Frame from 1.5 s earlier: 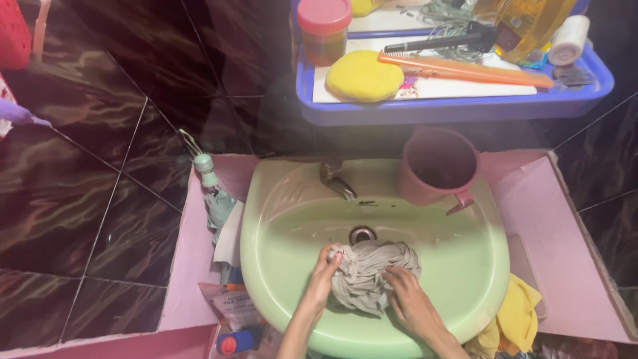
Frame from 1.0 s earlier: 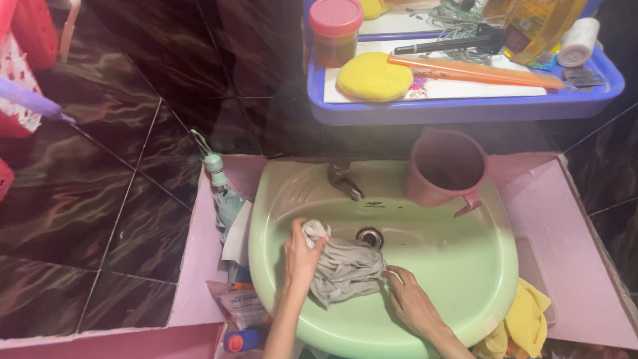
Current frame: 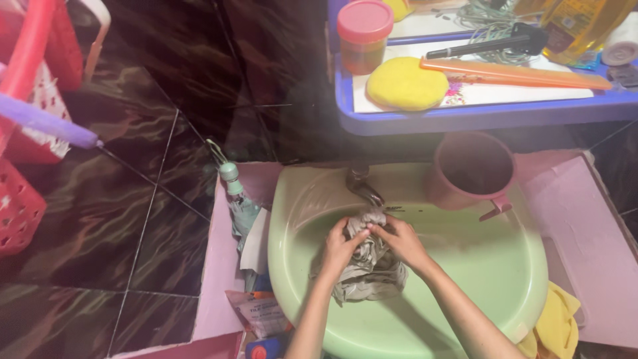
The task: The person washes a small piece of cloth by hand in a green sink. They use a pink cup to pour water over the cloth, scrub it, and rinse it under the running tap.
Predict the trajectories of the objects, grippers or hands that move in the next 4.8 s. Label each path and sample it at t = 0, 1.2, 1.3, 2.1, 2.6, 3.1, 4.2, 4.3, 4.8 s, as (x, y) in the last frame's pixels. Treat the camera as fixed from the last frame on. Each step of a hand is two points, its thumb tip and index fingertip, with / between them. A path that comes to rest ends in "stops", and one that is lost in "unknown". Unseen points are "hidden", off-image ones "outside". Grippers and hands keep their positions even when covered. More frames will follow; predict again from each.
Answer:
grey cloth: (369, 261) (357, 252) (356, 253) (371, 268) (384, 261) (387, 264) (363, 253) (357, 253) (355, 257)
left hand: (366, 233)/(355, 221) (319, 227)/(319, 213) (323, 233)/(323, 219) (324, 235)/(344, 260) (355, 231)/(363, 240) (377, 271)/(372, 245) (337, 205)/(337, 204) (324, 213)/(321, 210) (357, 210)/(340, 181)
right hand: (372, 227)/(372, 221) (382, 239)/(382, 233) (384, 265)/(381, 259) (397, 265)/(392, 251) (420, 253)/(419, 243) (424, 239)/(408, 236) (372, 216)/(363, 203) (364, 213)/(356, 197) (377, 238)/(373, 217)

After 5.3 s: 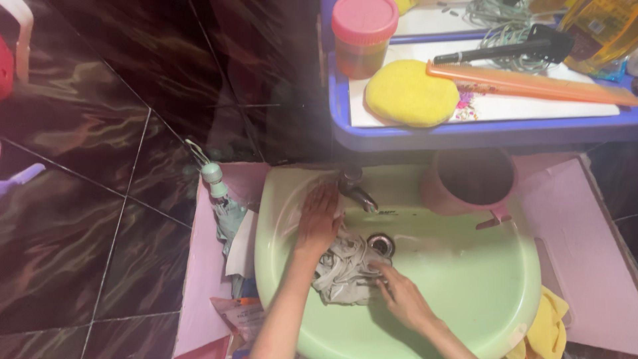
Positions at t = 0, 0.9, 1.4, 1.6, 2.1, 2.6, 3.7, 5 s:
grey cloth: (345, 265) (358, 269) (354, 271) (351, 268) (352, 267) (357, 263) (361, 267) (343, 262)
left hand: (342, 215)/(335, 186) (356, 225)/(352, 200) (331, 225)/(328, 200) (329, 209)/(320, 184) (327, 210)/(324, 183) (319, 202)/(301, 183) (320, 203)/(300, 185) (309, 191)/(299, 170)
right hand: (378, 282)/(372, 263) (378, 297)/(369, 276) (389, 295)/(380, 273) (393, 296)/(385, 275) (383, 297)/(373, 277) (355, 295)/(344, 279) (290, 285)/(288, 258) (376, 295)/(370, 282)

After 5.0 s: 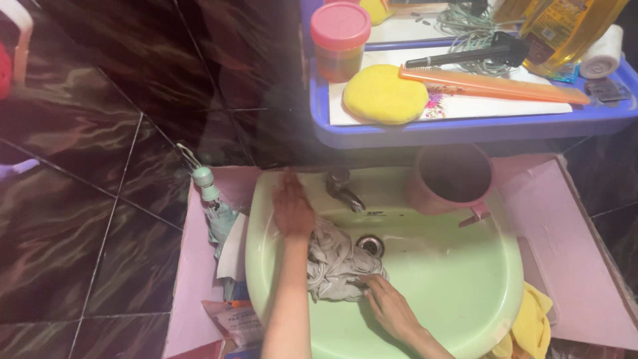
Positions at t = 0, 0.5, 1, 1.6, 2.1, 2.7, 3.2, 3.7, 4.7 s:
grey cloth: (335, 261) (334, 261) (322, 259) (329, 270) (334, 271) (332, 273) (329, 270) (327, 271) (321, 268)
left hand: (302, 192)/(292, 173) (294, 201)/(272, 186) (290, 213)/(275, 189) (279, 248)/(272, 214) (278, 249)/(271, 214) (274, 244)/(271, 217) stops
right hand: (367, 293)/(361, 280) (362, 294)/(357, 278) (364, 284)/(359, 273) (283, 214)/(274, 188) (320, 212)/(315, 184) (316, 216)/(314, 185) (322, 215)/(316, 183) (317, 232)/(301, 194) (314, 202)/(302, 170)

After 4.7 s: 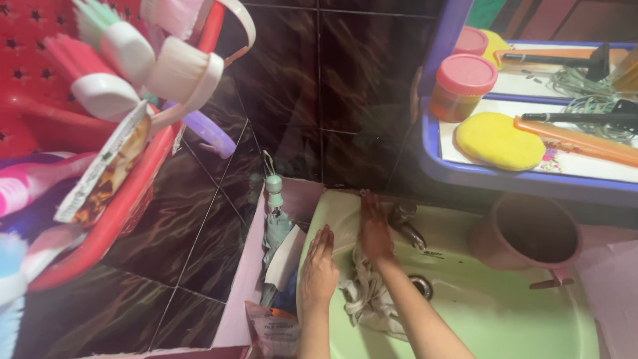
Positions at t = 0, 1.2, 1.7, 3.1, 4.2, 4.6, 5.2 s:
left hand: (326, 256)/(329, 233) (327, 255)/(313, 222) (327, 257)/(314, 224) (330, 257)/(314, 223) (332, 254)/(316, 222) (329, 257)/(327, 229) (329, 256)/(326, 229)
right hand: (370, 225)/(364, 192) (328, 241)/(313, 221) (335, 210)/(324, 193) (340, 204)/(334, 185) (327, 236)/(315, 223) (352, 236)/(340, 211) (369, 243)/(377, 220)

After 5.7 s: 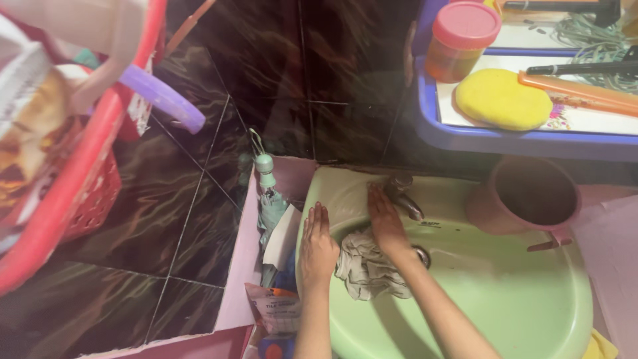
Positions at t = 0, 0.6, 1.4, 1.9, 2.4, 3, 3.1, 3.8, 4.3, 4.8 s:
grey cloth: (371, 263) (367, 266) (364, 265) (367, 262) (365, 261) (359, 259) (357, 258) (374, 260) (386, 267) (375, 273)
left hand: (324, 235)/(321, 207) (323, 234)/(320, 208) (325, 236)/(315, 204) (325, 235)/(315, 203) (322, 236)/(313, 202) (321, 236)/(307, 202) (321, 234)/(306, 202) (321, 233)/(307, 204) stops
right hand: (381, 220)/(372, 192) (370, 209)/(364, 178) (344, 226)/(328, 197) (367, 197)/(359, 166) (338, 213)/(320, 198) (319, 210)/(304, 199) (326, 192)/(309, 178) (336, 242)/(323, 220) (346, 256)/(332, 221) (372, 270)/(361, 247)

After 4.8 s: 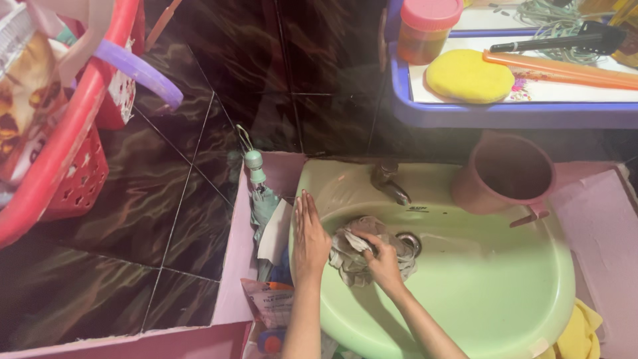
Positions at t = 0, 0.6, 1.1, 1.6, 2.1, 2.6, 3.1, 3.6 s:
grey cloth: (367, 251) (380, 252) (377, 251) (368, 254) (378, 258) stops
left hand: (315, 228)/(304, 195) (362, 215)/(373, 220) (354, 201)/(355, 194) (351, 181)/(352, 177) (321, 188)/(322, 187) (312, 184)/(314, 182) (348, 197)/(350, 193) (377, 209)/(380, 205)
right hand: (367, 254)/(356, 232) (369, 271)/(354, 250) (375, 272)/(359, 250) (384, 264)/(367, 234) (416, 235)/(412, 224) (481, 234)/(476, 220) (445, 229)/(444, 218) (396, 227)/(397, 215)

